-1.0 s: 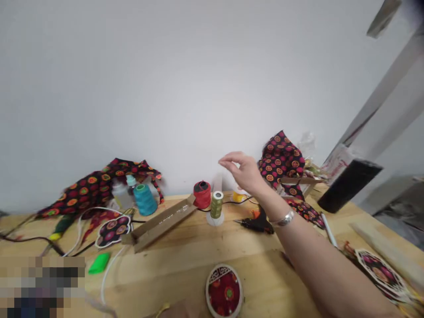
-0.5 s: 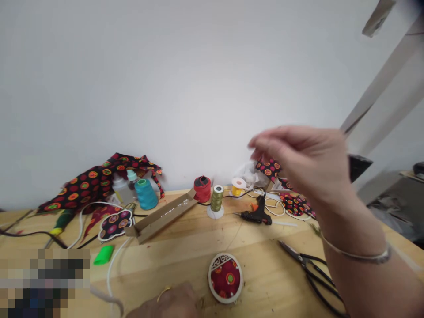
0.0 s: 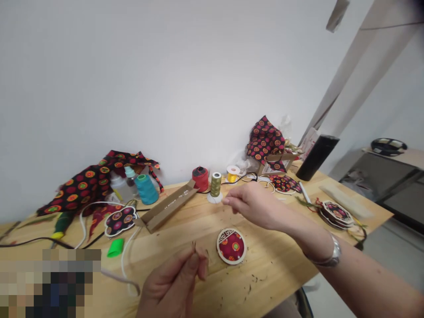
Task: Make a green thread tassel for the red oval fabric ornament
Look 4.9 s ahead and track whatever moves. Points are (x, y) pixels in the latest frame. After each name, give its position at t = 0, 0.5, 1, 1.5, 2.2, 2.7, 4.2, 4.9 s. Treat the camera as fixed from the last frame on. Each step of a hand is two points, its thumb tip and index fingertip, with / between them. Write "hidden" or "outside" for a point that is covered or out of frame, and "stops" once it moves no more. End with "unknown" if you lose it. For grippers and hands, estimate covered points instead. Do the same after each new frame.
green thread strands: (201, 238) (212, 245) (211, 258) (222, 238) (234, 234) (236, 241) (240, 249) (246, 285)
left hand: (201, 254)/(204, 266) (204, 237)/(208, 250) (204, 239)/(201, 229) (225, 236)/(216, 222) (209, 235)/(214, 253) (213, 241)/(214, 253) (244, 247)/(245, 246) (242, 241)/(248, 254)
right hand: (226, 200)/(228, 212) (210, 223)/(190, 244) (217, 241)/(206, 229) (235, 249)/(221, 245) (250, 224)/(252, 231) (249, 224)/(252, 231) (248, 239)/(248, 248) (253, 243)/(244, 235)

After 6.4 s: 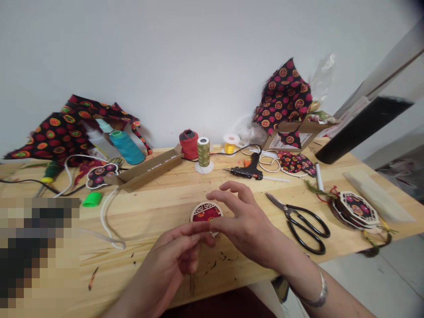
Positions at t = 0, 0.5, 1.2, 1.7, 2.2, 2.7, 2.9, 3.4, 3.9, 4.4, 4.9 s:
black-handled scissors: (297, 217) (297, 217) (294, 217) (286, 222) (248, 257) (236, 251) (235, 248) (235, 248) (230, 270) (270, 235) (289, 215)
green thread strands: (193, 281) (194, 282) (190, 278) (188, 277) (187, 280) (189, 278) (189, 277) (188, 276) (182, 272) (187, 271) (188, 270)
left hand: (204, 234)/(213, 225) (211, 232)/(217, 237) (204, 226)/(207, 238) (201, 226)/(202, 233) (203, 227)/(206, 228) (206, 231)/(212, 238) (208, 229)/(213, 234) (207, 229)/(211, 231) (197, 222)/(198, 217) (198, 224)/(196, 223) (193, 222)/(190, 221)
right hand: (219, 220)/(211, 229) (214, 220)/(212, 228) (296, 224)/(292, 213) (291, 233)/(283, 224) (254, 286)/(249, 283) (238, 276)/(232, 282) (234, 274)/(236, 273) (234, 271)/(240, 274) (238, 296)/(244, 306) (263, 245)/(269, 250) (285, 214)/(282, 214)

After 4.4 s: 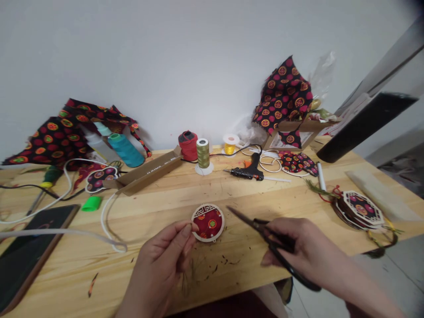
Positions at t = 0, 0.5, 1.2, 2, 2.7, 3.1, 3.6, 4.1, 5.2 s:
black-handled scissors: (272, 238) (291, 217) (298, 219) stops
green thread strands: (187, 277) (188, 277) (176, 278) (192, 253) (197, 265) (197, 268) (193, 273) stops
sewing needle: hidden hidden hidden (205, 211) (209, 215) (208, 219) (203, 223) stops
left hand: (198, 228)/(196, 226) (193, 227)/(190, 225) (179, 239)/(180, 235) (196, 209)/(203, 206) (211, 224)/(213, 232) (211, 228)/(213, 233) (204, 220)/(206, 225) (202, 222)/(207, 232) (204, 221)/(208, 225)
right hand: (265, 249)/(272, 253) (287, 216)/(284, 215) (204, 235)/(202, 237) (209, 219)/(204, 228) (210, 211)/(208, 222) (205, 215)/(211, 220) (200, 228)/(198, 227) (201, 225)/(203, 219) (203, 228)/(201, 230)

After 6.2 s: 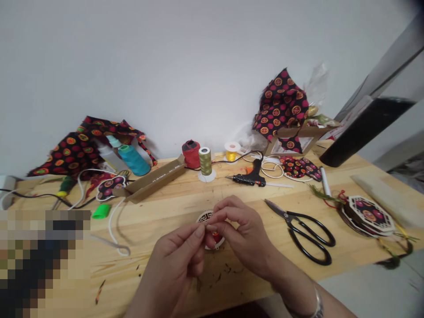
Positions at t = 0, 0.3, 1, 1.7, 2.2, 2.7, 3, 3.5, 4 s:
green thread strands: (199, 281) (201, 280) (201, 278) (202, 279) (197, 246) (199, 248) (199, 254) (200, 253) (198, 242)
sewing needle: (207, 224) (206, 222) (209, 222) (211, 222) (223, 214) (236, 207) (200, 214) (200, 216) (240, 183)
left hand: (210, 226)/(215, 236) (207, 224)/(216, 227) (210, 225)/(222, 224) (215, 231)/(219, 236) (193, 216)/(193, 209) (192, 216)/(196, 209) (194, 216)/(198, 208) (197, 217)/(199, 211) (192, 214)/(193, 211)
right hand: (211, 223)/(207, 228) (215, 219)/(214, 230) (217, 216)/(217, 226) (219, 215)/(216, 219) (296, 226)/(292, 216) (246, 209)/(239, 210) (208, 219)/(199, 219) (210, 222)/(204, 228) (244, 190)/(243, 205)

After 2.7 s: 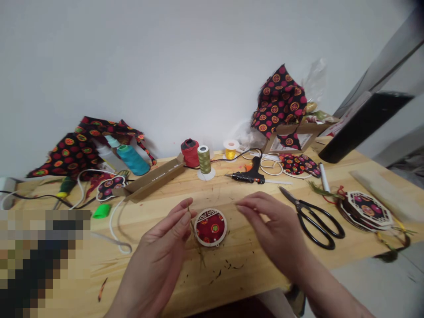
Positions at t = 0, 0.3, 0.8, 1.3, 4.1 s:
sewing needle: (235, 204) (199, 211) (199, 214) (239, 181) (205, 213)
right hand: (245, 206)/(238, 207) (207, 216)/(198, 216) (209, 219)/(203, 225) (243, 187)/(242, 202) (208, 207)/(208, 214)

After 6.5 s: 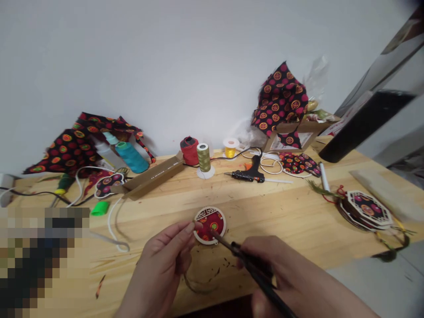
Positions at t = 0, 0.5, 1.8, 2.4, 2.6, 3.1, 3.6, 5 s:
black-handled scissors: (253, 267) (232, 256) (225, 279) (299, 224) (289, 217) stops
green thread strands: (192, 284) (191, 285) (185, 225) (187, 278) (187, 277) (183, 280) (184, 281) (184, 267)
sewing needle: hidden hidden hidden hidden hidden hidden (211, 207) (191, 230)
left hand: (199, 227)/(200, 228) (200, 228)/(201, 235) (189, 224)/(190, 222) (188, 224)/(189, 223) (188, 224)/(189, 221) (185, 225)/(188, 224) (186, 225)/(190, 224) (186, 216)/(195, 218)
right hand: (247, 302)/(252, 282) (214, 277)/(225, 271) (244, 297)/(245, 294) (306, 226)/(310, 232) (280, 210)/(279, 215) (218, 202)/(213, 202) (215, 205)/(212, 208) (198, 235)/(194, 242)

